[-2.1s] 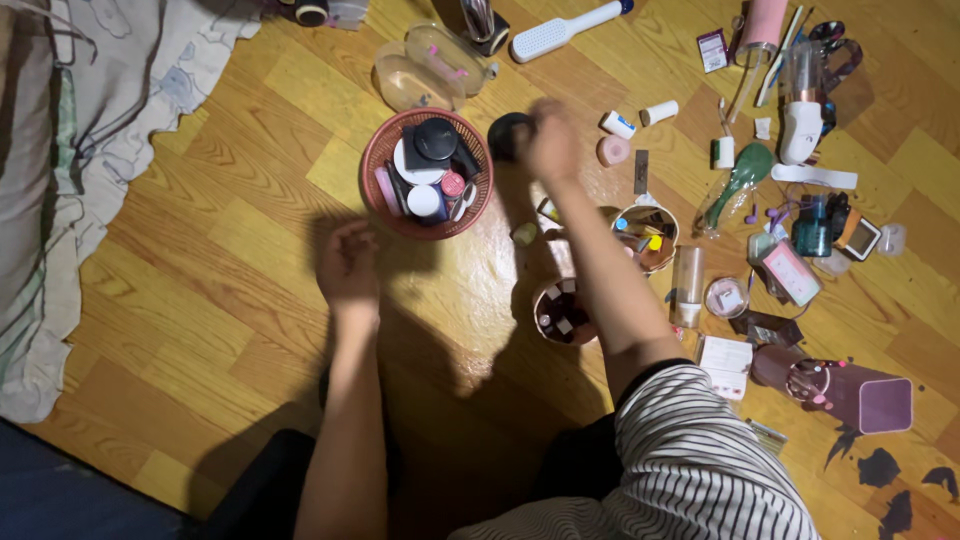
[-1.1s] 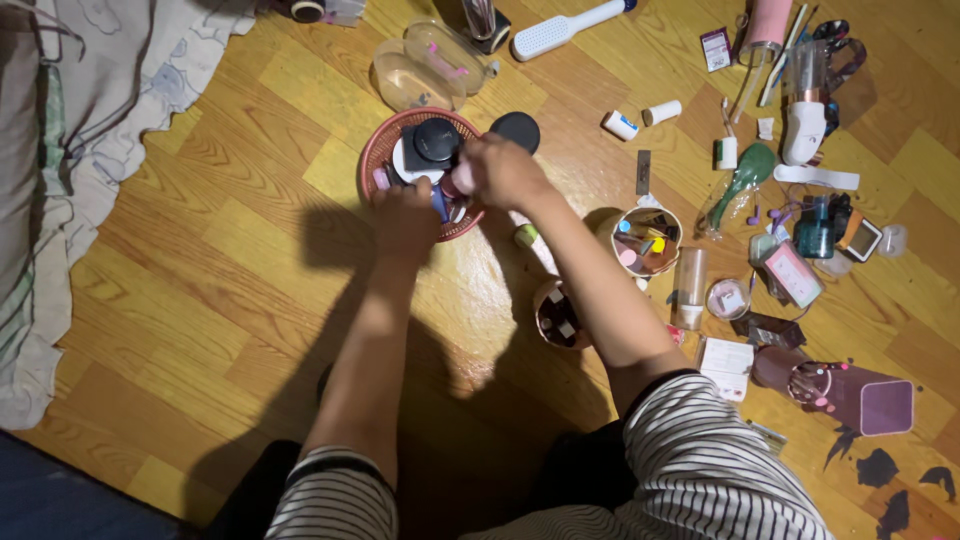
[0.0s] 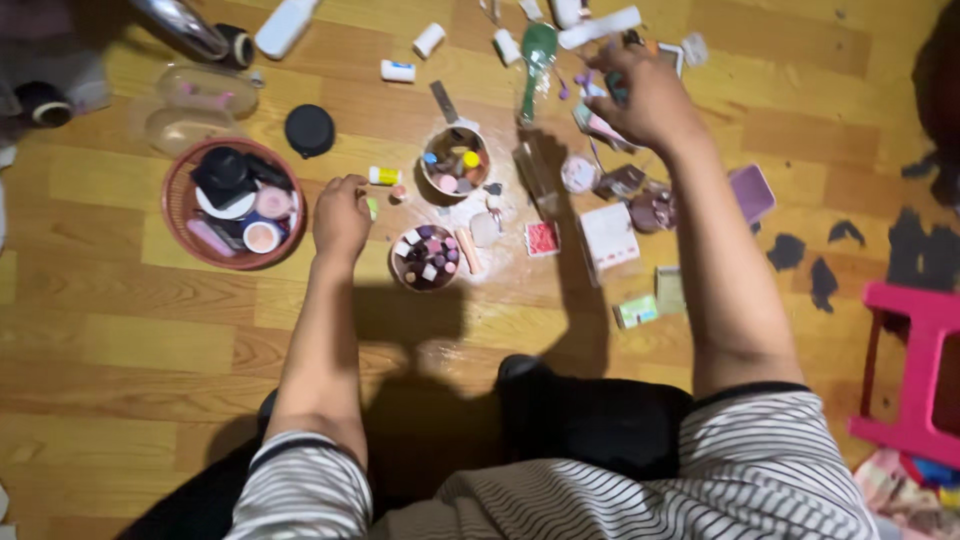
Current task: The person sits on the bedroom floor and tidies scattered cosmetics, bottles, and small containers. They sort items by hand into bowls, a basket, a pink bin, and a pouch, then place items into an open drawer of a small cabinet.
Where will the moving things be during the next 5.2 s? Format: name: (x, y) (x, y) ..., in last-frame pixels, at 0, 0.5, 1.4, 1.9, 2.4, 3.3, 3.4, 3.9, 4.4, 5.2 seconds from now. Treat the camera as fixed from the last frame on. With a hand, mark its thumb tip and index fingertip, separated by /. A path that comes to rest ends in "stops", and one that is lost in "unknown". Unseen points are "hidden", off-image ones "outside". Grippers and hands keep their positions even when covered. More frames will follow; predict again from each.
lip gloss tube with rose cap: hidden hidden (459, 205) (444, 230) (427, 243) (440, 233) (443, 233) (443, 233) hidden hidden
peach cosmetic tube: (468, 249) (468, 249) (468, 249) (468, 249) (468, 249) (468, 249) (468, 249) (446, 181) (419, 94) (480, 87)
left hand: (361, 200)/(363, 182) (401, 198)/(401, 185) (447, 285)/(433, 247) (442, 290)/(427, 253) (439, 287)/(424, 246) (448, 282)/(435, 238) (448, 282)/(439, 237) (394, 237)/(386, 194) outside outside
right hand: (588, 105)/(596, 70) (630, 216)/(635, 194) (459, 211)/(460, 195) (442, 244)/(436, 223) (445, 245)/(440, 236) (443, 223)/(447, 220) (452, 213)/(458, 214) (461, 245)/(459, 216) (446, 123)/(440, 106) (463, 120)/(477, 111)

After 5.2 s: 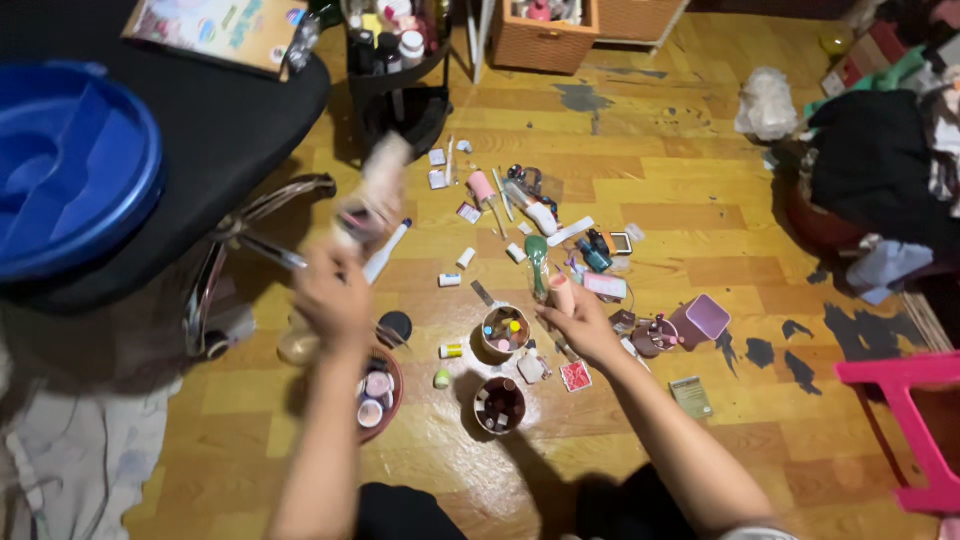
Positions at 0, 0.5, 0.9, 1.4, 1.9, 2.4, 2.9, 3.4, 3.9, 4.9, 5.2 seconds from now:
peach cosmetic tube: (561, 293) (500, 324) (516, 319) (519, 317) (515, 333) (524, 320) (492, 344) (467, 344) (453, 339) hidden hidden
brown and white patterned pouch: (374, 195) (473, 341) (487, 349) (478, 348) (486, 363) (464, 349) (446, 364) (464, 364) (447, 350) (474, 338) (473, 341)
left hand: (339, 251)/(339, 251) (463, 366)/(463, 364) (463, 368)/(464, 363) (436, 358)/(438, 359) (450, 363)/(448, 361) (387, 357)/(447, 331) (396, 354)/(434, 338) (422, 349)/(454, 339) (396, 335)/(436, 326) (473, 368)/(436, 319) (467, 350)/(432, 327)
right hand: (540, 309)/(545, 303) (480, 335)/(480, 331) (500, 334)/(502, 331) (514, 332)/(516, 324) (509, 345)/(512, 334) (502, 343)/(515, 335) (495, 357)/(499, 336) (479, 361)/(472, 345) (489, 399)/(482, 375) (491, 370)/(491, 357) (490, 374)/(487, 354)

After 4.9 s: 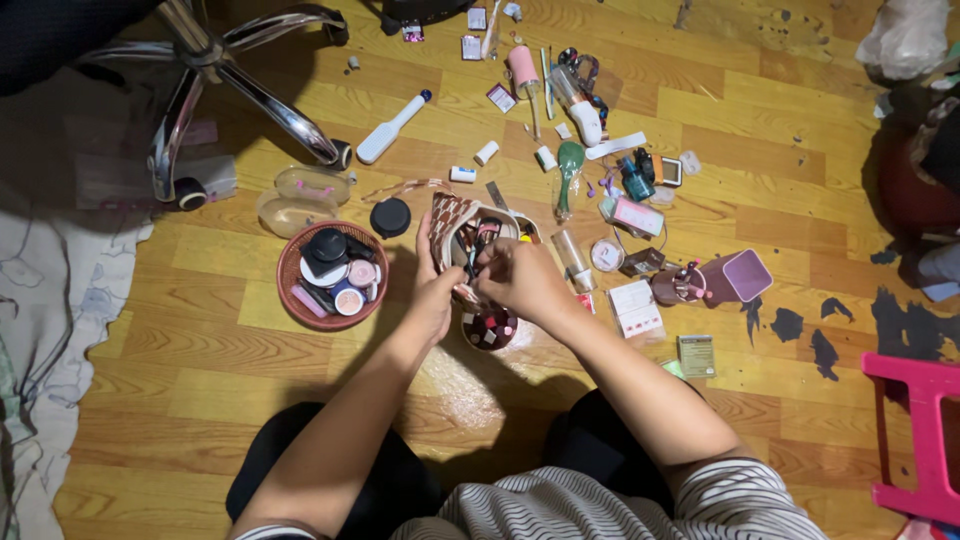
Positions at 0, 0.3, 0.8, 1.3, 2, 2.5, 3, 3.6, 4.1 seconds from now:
brown and white patterned pouch: (470, 240) (468, 243) (471, 245) (502, 245) (452, 280) (471, 259) (482, 250) (247, 25) hidden
left hand: (463, 275)/(431, 209) (460, 253)/(425, 218) (457, 248)/(435, 218) (465, 277)/(464, 222) (455, 276)/(449, 263) (450, 268)/(450, 257) (446, 264)/(449, 257) (164, 73)/(162, 68) unknown
right hand: (483, 281)/(487, 267) (480, 286)/(482, 263) (469, 295)/(473, 290) (465, 269)/(473, 258) (459, 274)/(465, 263) (469, 259)/(489, 265) (507, 230)/(522, 241) (512, 195)/(515, 181) (535, 196)/(538, 194)

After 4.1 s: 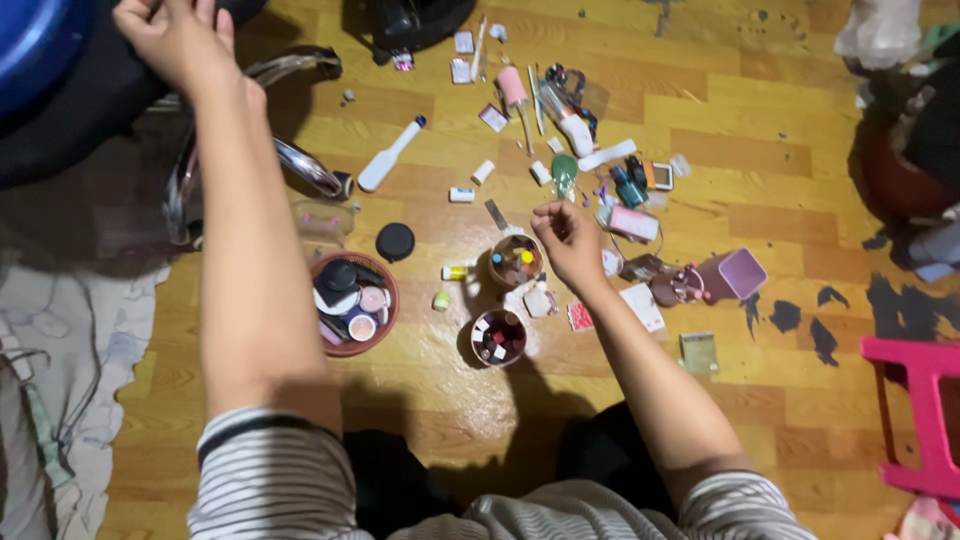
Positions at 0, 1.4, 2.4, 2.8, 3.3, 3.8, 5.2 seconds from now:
lip gloss tube with rose cap: hidden (481, 274) (477, 247) stops
round pink cup of lipsticks: (498, 337) (456, 280) (455, 249) stops
small white-capped bottle: hidden hidden (537, 296) (546, 296) (536, 244) hidden (496, 259)
right hand: (535, 220)/(538, 217) (461, 285)/(473, 269) (549, 290)/(549, 284) (528, 297)/(569, 285) (519, 246)/(530, 240) (498, 254)/(505, 246) (575, 291)/(592, 287)

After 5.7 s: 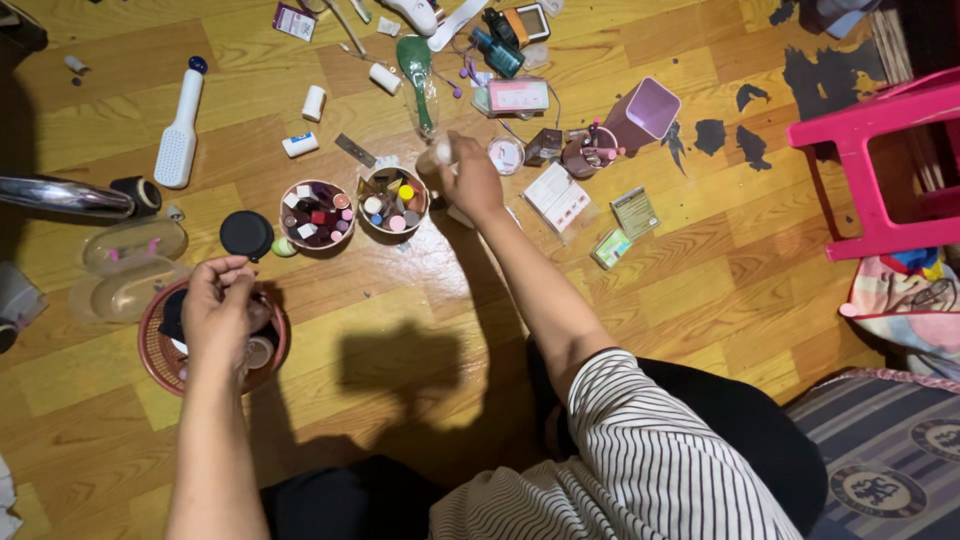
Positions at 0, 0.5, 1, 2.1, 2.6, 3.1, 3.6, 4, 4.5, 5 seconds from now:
slim dark lipstick tube: hidden hidden hidden (563, 71) (406, 107) (319, 186) hidden hidden hidden hidden
left hand: (248, 271)/(242, 261) (246, 274)/(239, 260) (300, 237)/(295, 225) (348, 226)/(340, 214) (287, 262)/(275, 245) (238, 301)/(220, 287) (215, 323)/(198, 309) (213, 326)/(199, 313) (217, 322)/(199, 310) (253, 294)/(241, 280)
right hand: (437, 159)/(448, 124) (434, 170)/(443, 132) (564, 87)/(577, 67) (555, 62)/(567, 68) (395, 92)/(395, 79) (312, 187)/(301, 167) (313, 198)/(295, 185) (314, 210)/(278, 176) (312, 217)/(273, 172) (593, 65)/(601, 39)

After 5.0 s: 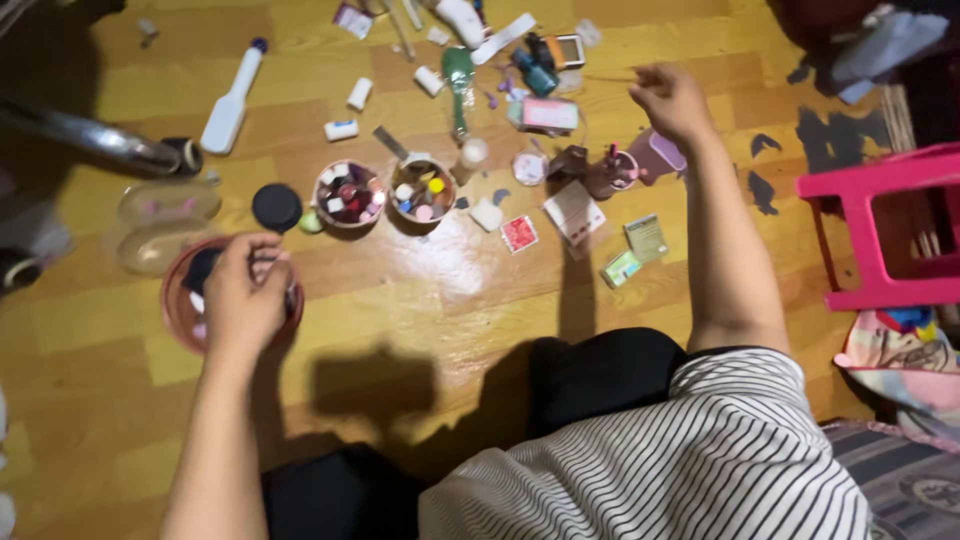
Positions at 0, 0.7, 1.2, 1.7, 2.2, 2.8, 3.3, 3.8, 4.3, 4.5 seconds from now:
square pink-purple bin: (658, 153) (665, 142) (520, 108) (477, 120) stops
flat white printed packet: (574, 212) (574, 212) (574, 212) (574, 212) (574, 212) (558, 202) (535, 193) stops
small light green box: (621, 268) (621, 268) (621, 268) (621, 268) (621, 268) (616, 274) (613, 278) (549, 219) (534, 211) (534, 211)
left hand: (284, 255)/(274, 241) (340, 234)/(329, 221) (344, 237)/(332, 223) (323, 255)/(311, 240) (364, 239)/(356, 222) (361, 242)/(351, 226) (363, 239)/(354, 222) (346, 247)/(336, 232) (344, 241)/(334, 226) (363, 235)/(354, 219)
right hand: (624, 92)/(634, 71) (658, 153)/(652, 155) (531, 134)/(527, 126) (509, 162)/(475, 119) (655, 157)/(659, 145) (564, 232)/(583, 196) (597, 281)/(630, 244) (546, 238)/(557, 190) (604, 232)/(618, 217) (624, 258)/(664, 225)

